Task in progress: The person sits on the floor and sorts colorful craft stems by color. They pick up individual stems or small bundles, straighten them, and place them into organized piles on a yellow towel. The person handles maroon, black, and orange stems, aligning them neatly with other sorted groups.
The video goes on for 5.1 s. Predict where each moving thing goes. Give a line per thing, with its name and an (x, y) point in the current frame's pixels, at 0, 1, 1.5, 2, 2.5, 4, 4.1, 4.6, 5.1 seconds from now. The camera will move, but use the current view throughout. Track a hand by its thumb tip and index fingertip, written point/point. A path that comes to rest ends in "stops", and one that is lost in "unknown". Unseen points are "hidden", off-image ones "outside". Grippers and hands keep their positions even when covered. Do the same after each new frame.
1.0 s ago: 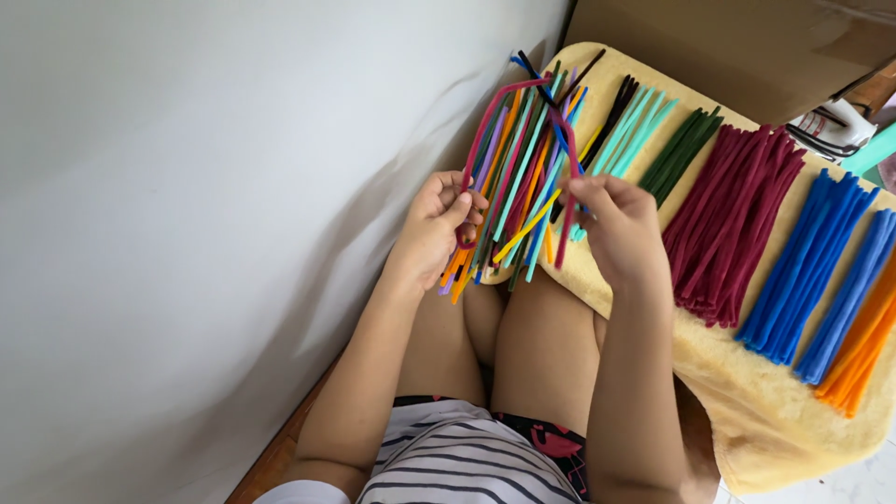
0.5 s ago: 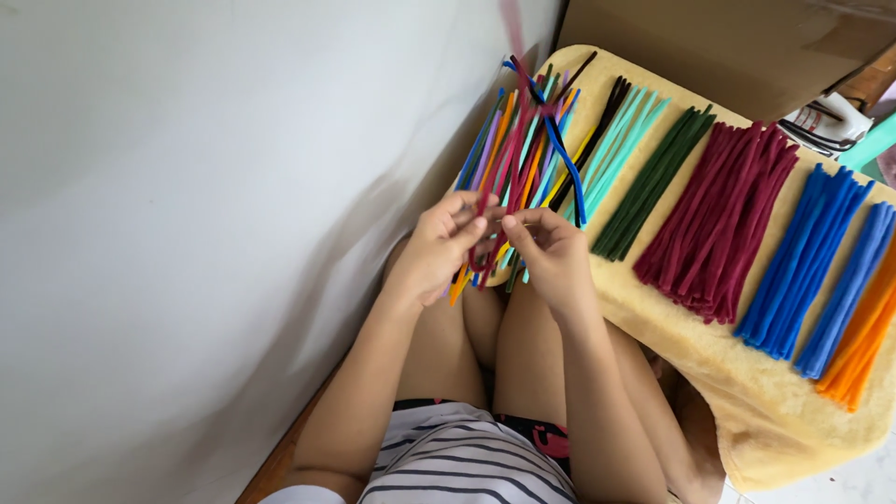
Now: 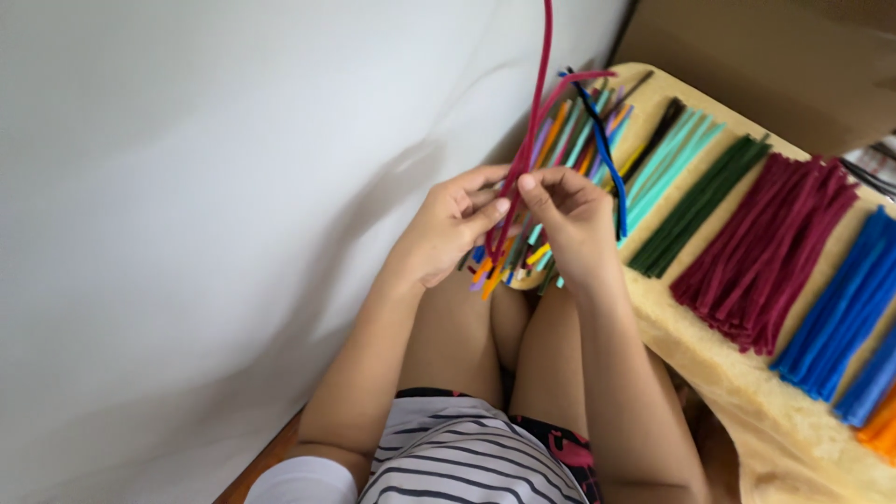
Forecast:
pair of maroon craft stems: (531, 137) outside outside outside outside (251, 15) (257, 16) (261, 14) (265, 11)
left hand: (509, 205)/(524, 174) (339, 66)/(345, 35) (303, 50)/(307, 16) (268, 38)/(271, 8) (285, 45)/(291, 15) (278, 71)/(286, 44) (282, 74)/(290, 46) (287, 74)/(285, 31) (292, 75)/(300, 44)
right hand: (528, 184)/(524, 190) (382, 169)/(368, 128) (363, 158)/(364, 150) (351, 144)/(339, 161) (339, 160)/(338, 157) (361, 138)/(349, 153) (351, 142)/(353, 148) (345, 159)/(349, 171) (344, 161)/(337, 171)

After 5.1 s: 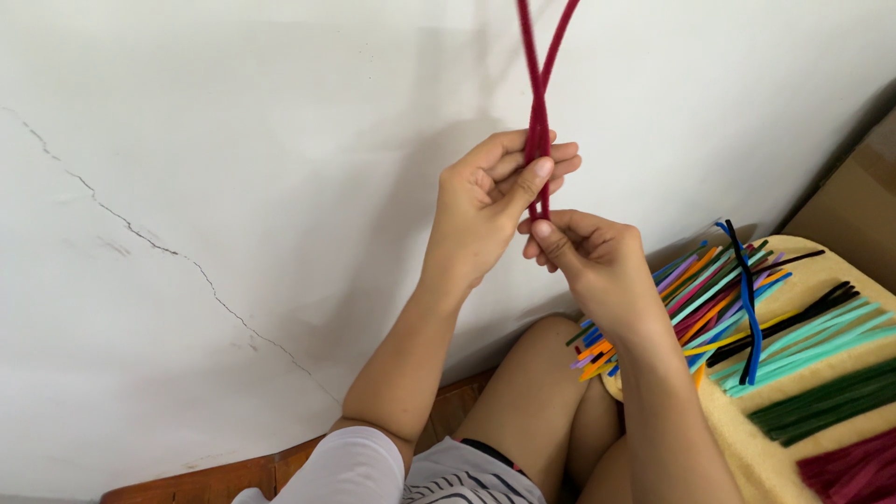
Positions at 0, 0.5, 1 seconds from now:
pair of maroon craft stems: (539, 112) (532, 116) (514, 165)
left hand: (545, 158)/(554, 139) (531, 225)/(526, 229) (529, 227)/(533, 213)
right hand: (536, 225)/(522, 230) (537, 237)/(525, 241) (536, 248)/(522, 251)

